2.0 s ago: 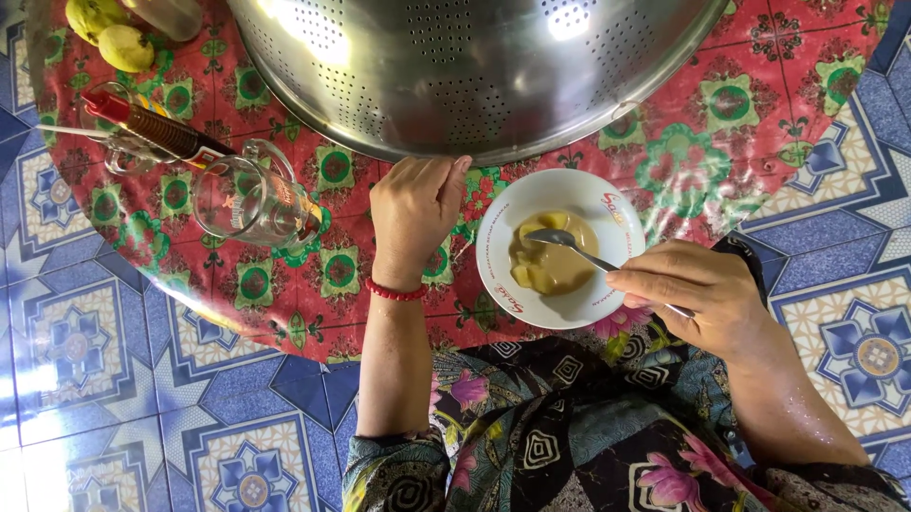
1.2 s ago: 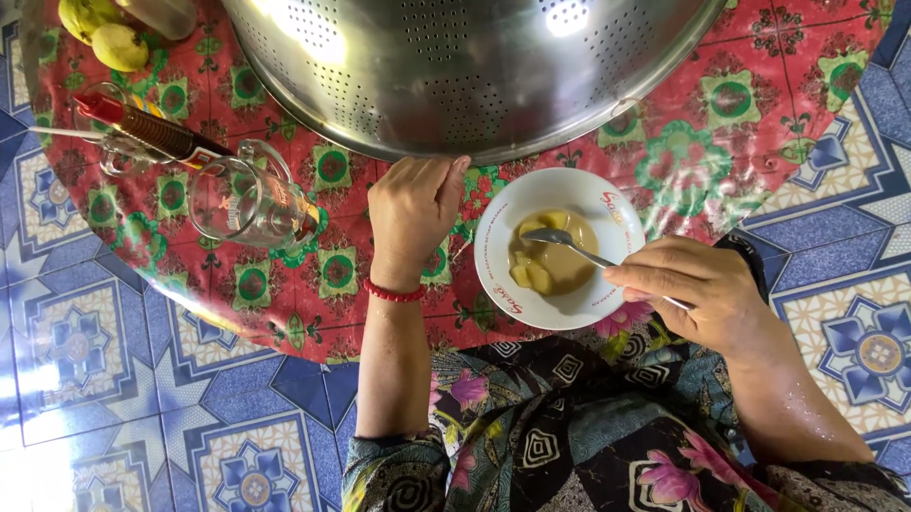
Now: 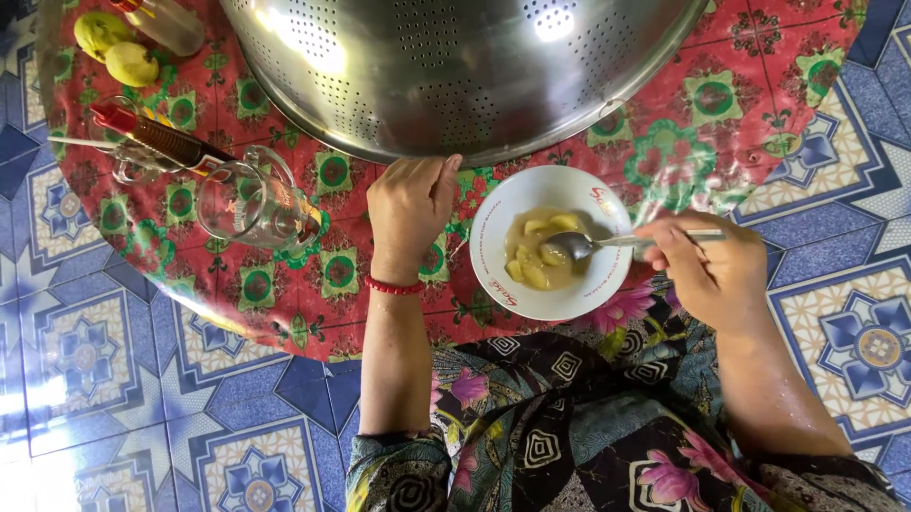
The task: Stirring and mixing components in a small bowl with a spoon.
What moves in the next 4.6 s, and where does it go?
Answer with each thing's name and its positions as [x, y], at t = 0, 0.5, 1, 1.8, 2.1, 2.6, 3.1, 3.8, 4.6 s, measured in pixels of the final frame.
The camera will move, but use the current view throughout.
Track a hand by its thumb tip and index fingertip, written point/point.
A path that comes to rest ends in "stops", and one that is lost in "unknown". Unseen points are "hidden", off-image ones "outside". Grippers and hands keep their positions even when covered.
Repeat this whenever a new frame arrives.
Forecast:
metal spoon: [621, 240] [607, 266] [623, 259] [632, 247] [632, 233] [635, 232] [641, 214] [639, 170] [628, 166]
right hand: [660, 229]/[642, 232] [634, 285]/[626, 269] [665, 259]/[648, 255] [679, 230]/[657, 235] [677, 206]/[653, 220] [688, 192]/[666, 214] [708, 162]/[677, 195] [707, 83]/[673, 128] [683, 65]/[659, 125]

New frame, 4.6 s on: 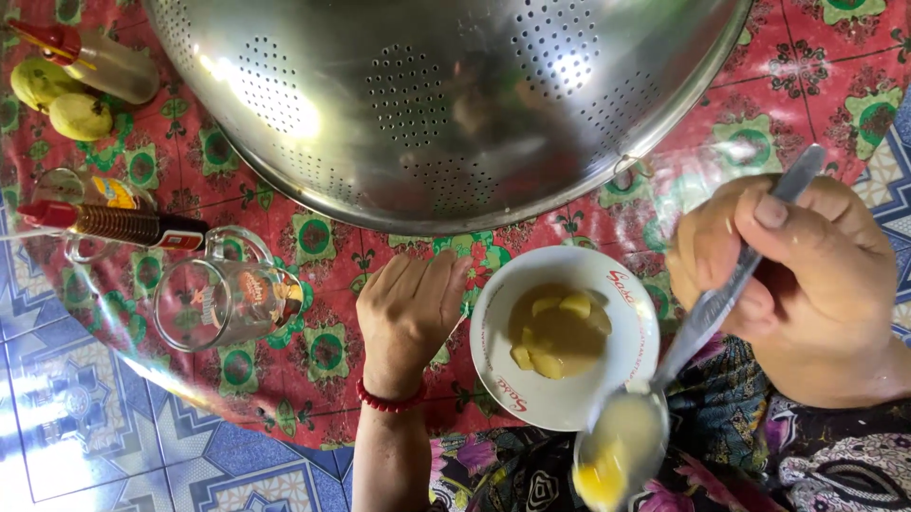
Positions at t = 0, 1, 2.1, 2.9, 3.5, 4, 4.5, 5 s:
metal spoon: [693, 330] [681, 309] [686, 345] [675, 332] [668, 324] [641, 306] [635, 317] [622, 328]
right hand: [777, 208]/[736, 279] [761, 283]/[726, 295] [733, 346]/[713, 332] [725, 338]/[701, 321] [714, 325]/[694, 310] [693, 306]/[669, 293] [677, 316]/[655, 309] [670, 321]/[649, 316]

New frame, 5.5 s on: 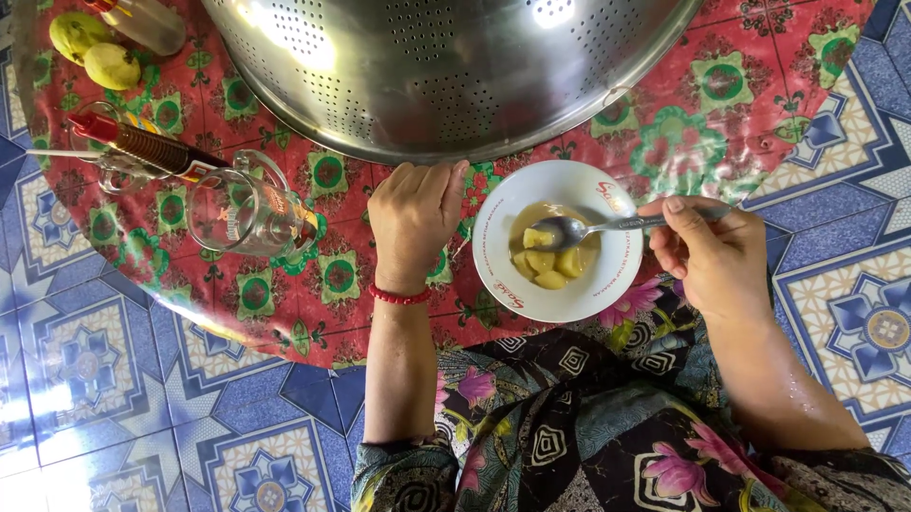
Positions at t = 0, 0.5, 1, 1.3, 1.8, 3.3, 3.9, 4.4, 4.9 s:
metal spoon: [619, 223] [623, 216] [636, 212] [642, 208] [649, 198] [666, 185] [654, 238] [661, 239] [661, 237]
left hand: [464, 163]/[445, 182] [464, 162]/[447, 180] [464, 165]/[447, 182] [461, 172]/[446, 185] [461, 176]/[444, 190] [449, 175]/[435, 184] [448, 170]/[430, 189] stops
right hand: [673, 204]/[652, 213] [667, 197]/[647, 206] [698, 177]/[676, 194] [721, 162]/[702, 178] [732, 126]/[704, 165] [742, 109]/[716, 140] [728, 202]/[691, 218] [735, 206]/[697, 221] [736, 204]/[697, 222]

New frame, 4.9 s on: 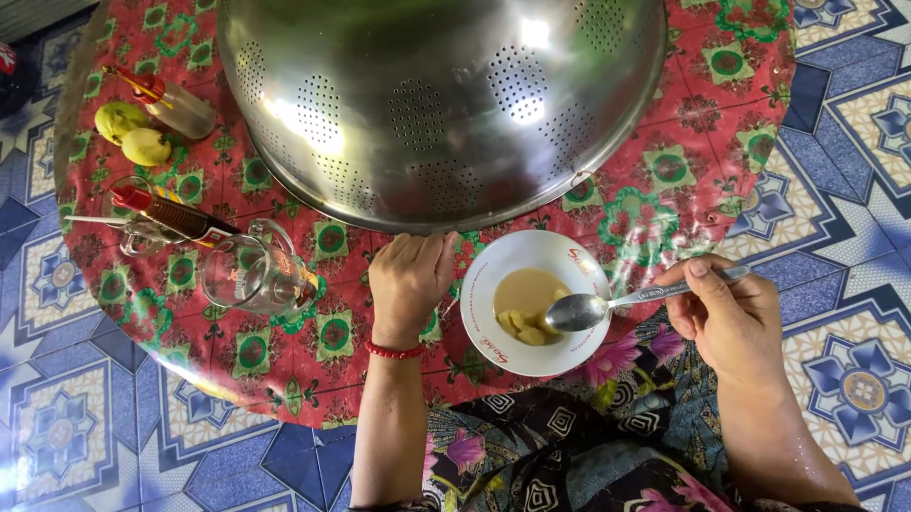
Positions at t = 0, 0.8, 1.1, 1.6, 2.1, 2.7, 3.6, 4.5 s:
metal spoon: [642, 296] [644, 295] [648, 298] [635, 312] [643, 316] [624, 302] [622, 310] [586, 308]
right hand: [700, 266]/[670, 282] [705, 266]/[677, 282] [711, 271]/[683, 285] [680, 316]/[661, 306] [684, 338]/[668, 320] [653, 324]/[641, 310] [657, 312]/[645, 304] [615, 314]/[602, 306]

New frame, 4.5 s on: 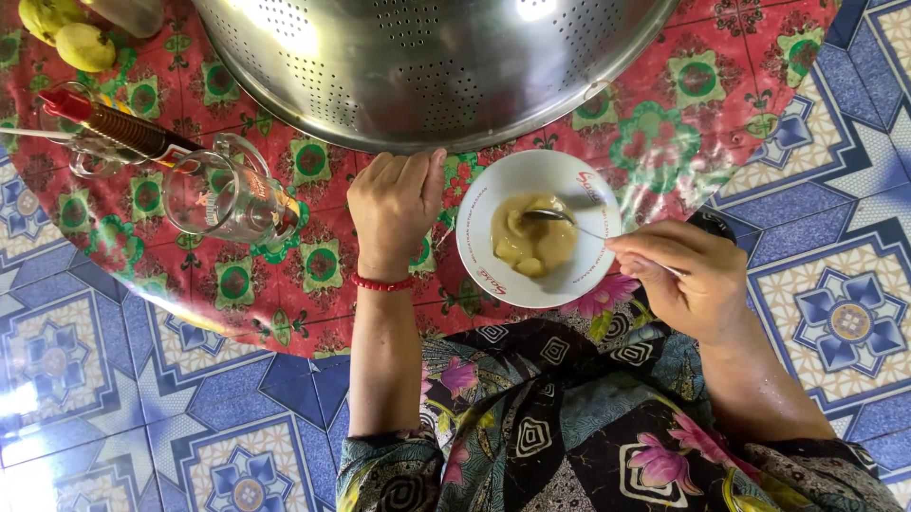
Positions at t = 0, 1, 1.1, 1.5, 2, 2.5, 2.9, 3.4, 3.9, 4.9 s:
metal spoon: [598, 238] [586, 254] [592, 252] [600, 239] [615, 226] [613, 227] [633, 203] [654, 178] [648, 185] [640, 187]
left hand: [440, 150]/[423, 173] [441, 150]/[424, 176] [441, 152]/[424, 177] [443, 154]/[425, 178] [442, 156]/[427, 177] [440, 158]/[424, 178] [439, 161]/[424, 178] [438, 168]/[423, 181] [440, 164]/[425, 173] [432, 165]/[417, 181]
right hand: [630, 245]/[616, 235] [632, 239]/[614, 243] [636, 237]/[617, 241] [652, 223]/[634, 227] [660, 212]/[643, 216] [668, 199]/[651, 211] [715, 158]/[699, 175] [746, 107]/[718, 139] [725, 82]/[690, 135] [719, 160]/[703, 174]

